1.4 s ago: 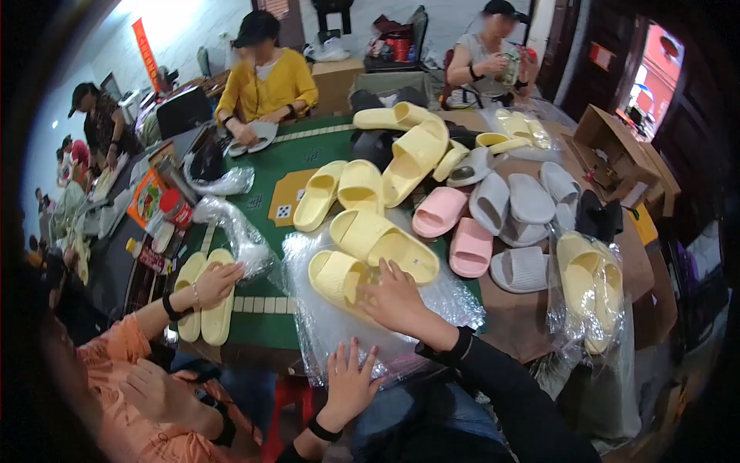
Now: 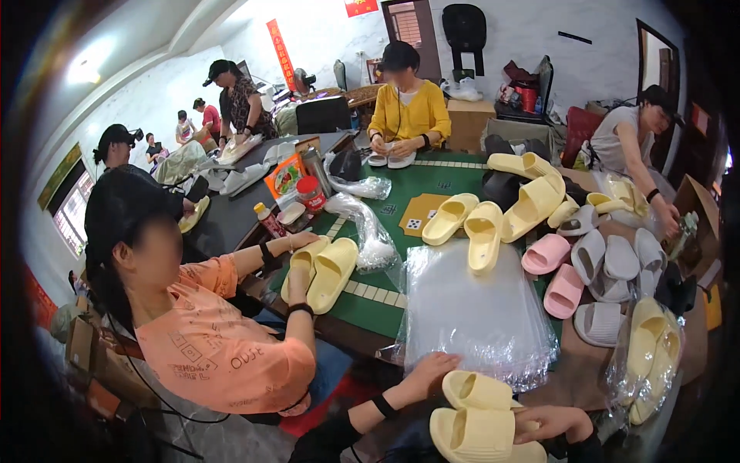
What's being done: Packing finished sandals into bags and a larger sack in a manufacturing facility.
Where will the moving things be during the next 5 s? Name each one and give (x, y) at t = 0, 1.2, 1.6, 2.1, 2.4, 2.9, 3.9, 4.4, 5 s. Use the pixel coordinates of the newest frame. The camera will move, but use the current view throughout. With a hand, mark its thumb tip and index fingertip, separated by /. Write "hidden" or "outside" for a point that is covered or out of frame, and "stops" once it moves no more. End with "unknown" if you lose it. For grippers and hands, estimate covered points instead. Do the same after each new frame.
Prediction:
pair of yellow sandals: (483, 421) (506, 393) (503, 402) (499, 432) (514, 404) (517, 382) (485, 344) (630, 403) outside
clear plastic bag: (474, 318) (473, 307) (474, 314) (475, 317) (483, 318) (488, 330) (496, 339) (639, 420) outside
left hand: (451, 375)/(460, 362) (467, 378)/(472, 357) (463, 382)/(467, 363) (451, 381)/(466, 363) (458, 364)/(469, 344) (474, 382)/(485, 359) (471, 381)/(488, 366) outside outside
right hand: (513, 442)/(499, 433) (500, 421)/(505, 408) (503, 422)/(507, 410) (516, 451)/(503, 439) (513, 428)/(516, 420) (487, 415)/(498, 401) (503, 397)/(540, 371) (648, 422)/(665, 402) unknown

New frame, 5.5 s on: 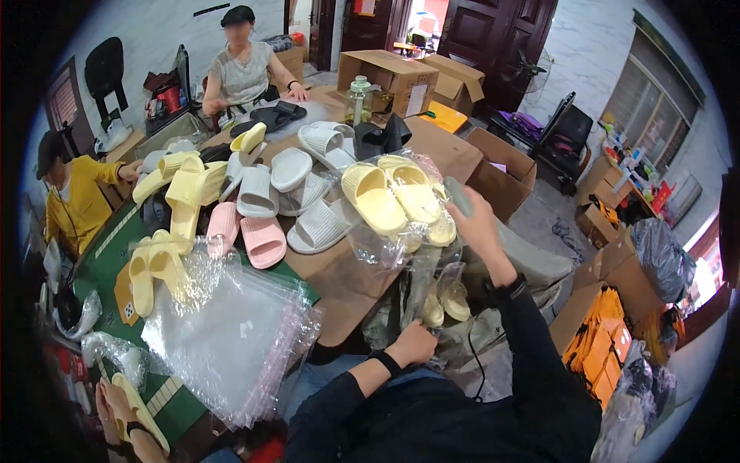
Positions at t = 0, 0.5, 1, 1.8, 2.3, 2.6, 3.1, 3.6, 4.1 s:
stack of bagged yellow sandals: (399, 199) (396, 198) (406, 209) (493, 292) (435, 312) (426, 311) (449, 306) hidden hidden
large green woven sack: (480, 284) (481, 285) (490, 285) (477, 262) (477, 270) (487, 275) (498, 277) (466, 274) (466, 274)
pair of yellow sandals: (136, 414) (136, 414) (136, 414) (136, 414) (136, 414) (136, 414) (136, 414) (136, 414) (179, 322)
left hand: (429, 350)/(425, 345) (430, 349)/(434, 345) (430, 341)/(438, 339) (440, 344)/(450, 339) (438, 345)/(450, 340) (430, 344)/(442, 339) (422, 329)/(431, 324) (339, 336)/(320, 304) (197, 346)/(176, 333)
right hand: (443, 209)/(466, 186) (420, 222)/(452, 208) (438, 234)/(450, 226) (534, 292)/(535, 264) (448, 314)/(446, 298) (433, 320)/(434, 312) (459, 337)/(468, 336) (339, 361)/(322, 340) (350, 404)/(314, 370)

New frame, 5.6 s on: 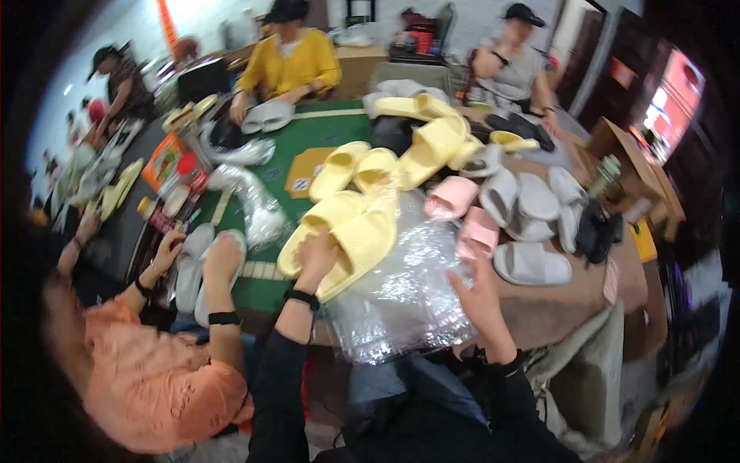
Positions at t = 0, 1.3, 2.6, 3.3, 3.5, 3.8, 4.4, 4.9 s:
pair of yellow sandals: (341, 240) (299, 291) (417, 257) (400, 263) (400, 263) (400, 263) (400, 263) (408, 260)
single yellow sandal: (378, 176) (378, 176) (378, 176) (382, 181) (362, 168) (355, 110) (356, 119) (356, 119)
left hand: (336, 249)/(326, 232) (293, 302)/(293, 292) (403, 312)/(389, 279) (393, 337)/(383, 312) (391, 338)/(380, 313) (395, 341)/(384, 314) (397, 339)/(387, 313) (393, 337)/(391, 320)
right hand: (449, 275)/(467, 243) (433, 230)/(440, 225) (439, 370)/(420, 347) (386, 208)/(397, 207) (379, 183)/(388, 181) (378, 147)/(387, 135) (414, 225)/(416, 210) (391, 264)/(396, 251)

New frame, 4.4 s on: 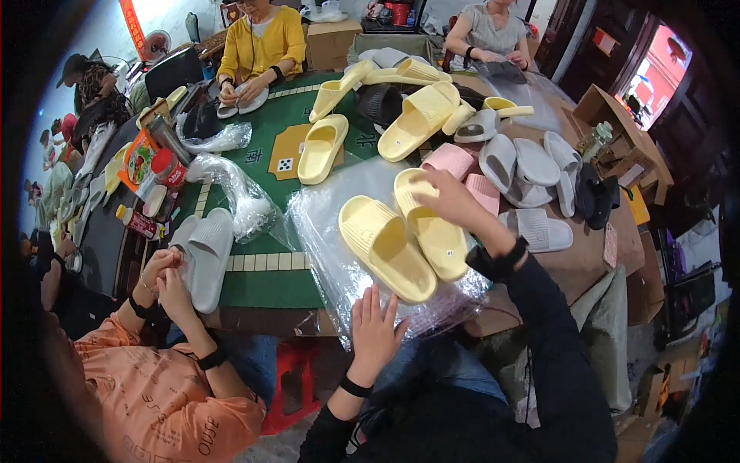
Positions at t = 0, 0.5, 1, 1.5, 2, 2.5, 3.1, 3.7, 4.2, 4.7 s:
pair of yellow sandals: (407, 237) (409, 235) (424, 358) (428, 360) (444, 358) (455, 337) (445, 373) (469, 333) (427, 285) (384, 252)
clear plastic bag: (376, 249) (376, 249) (383, 241) (386, 239) (391, 245) (393, 244) (392, 255) (381, 251) (385, 264) (390, 259)
left hand: (406, 320)/(393, 293) (401, 318)/(397, 299) (394, 314)/(395, 295) (388, 313)/(383, 282) (376, 309)/(377, 297) (351, 317)/(345, 317) (330, 323)/(325, 305) (381, 309)/(383, 298) (441, 330)/(452, 319) (396, 334)/(382, 310)
right hand: (415, 197)/(415, 181) (393, 241)/(395, 226) (476, 366)/(454, 352) (470, 371)/(453, 364) (469, 367)/(453, 353) (462, 349)/(464, 342) (462, 388)/(453, 379) (472, 350)/(475, 342) (436, 305)/(436, 292) (408, 293)/(403, 265)

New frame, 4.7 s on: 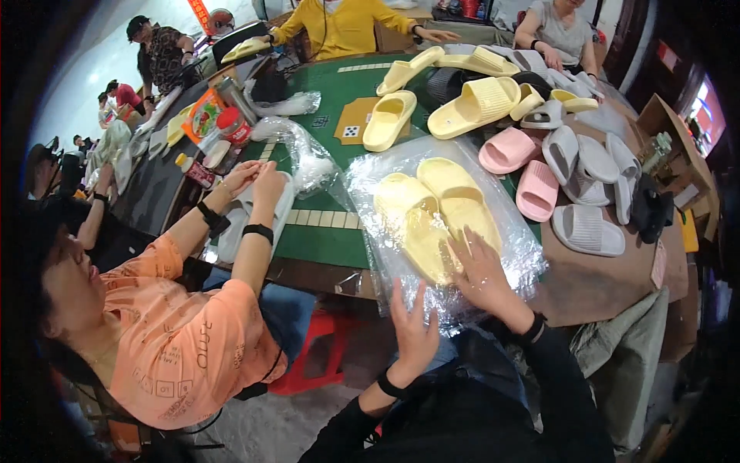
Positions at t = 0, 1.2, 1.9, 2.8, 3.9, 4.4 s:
pair of yellow sandals: (437, 220) (445, 215) (628, 300) (630, 288) stops
clear plastic bag: (442, 231) (465, 222) (609, 295) (620, 292) (623, 301) (623, 301)
pair of grey sandals: (589, 230) (589, 230) (589, 230) (589, 230) (618, 162) (455, 283)
left hand: (435, 310)/(425, 283) (456, 289)/(443, 263) (451, 297)/(450, 274) (451, 297)/(452, 273) (456, 298)/(457, 274) (449, 302)/(443, 277)
right hand: (454, 271)/(454, 240) (538, 244)/(541, 224) (663, 300)/(664, 293) (627, 327)/(642, 295) (671, 169)/(661, 153) (464, 294)/(463, 282)

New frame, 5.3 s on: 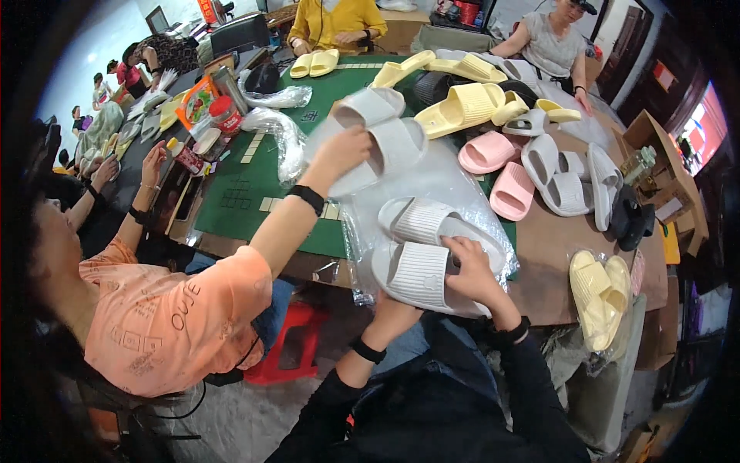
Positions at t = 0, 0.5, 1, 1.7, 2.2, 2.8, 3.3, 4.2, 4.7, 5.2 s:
pair of grey sandals: (437, 257) (457, 267) (469, 269) (468, 267) (482, 255) (468, 336) (471, 335) (458, 239) (427, 221) (455, 238)
clear plastic bag: (410, 220) (404, 227) (408, 229) (408, 229) (405, 212) (434, 224) (434, 215) (430, 238) (433, 238) (462, 250)
pair of grey sandals: (368, 141) (368, 141) (376, 159) (364, 138) (382, 145) stops
left hand: (428, 299)/(427, 275) (419, 298)/(422, 268) (391, 198)/(373, 182) (395, 162)/(387, 158) (413, 265)/(413, 243) (402, 238)/(401, 240) (411, 265)/(407, 236) (458, 294)/(465, 263) (468, 321)/(484, 290) (451, 298)/(461, 268)
right hand: (445, 268)/(448, 238) (477, 283)/(482, 271) (480, 276)/(476, 266) (480, 280)/(477, 271) (494, 267)/(496, 255) (487, 351)/(489, 334) (488, 347)/(494, 331) (455, 253)/(461, 240) (430, 226)/(436, 200) (426, 305)/(441, 278)

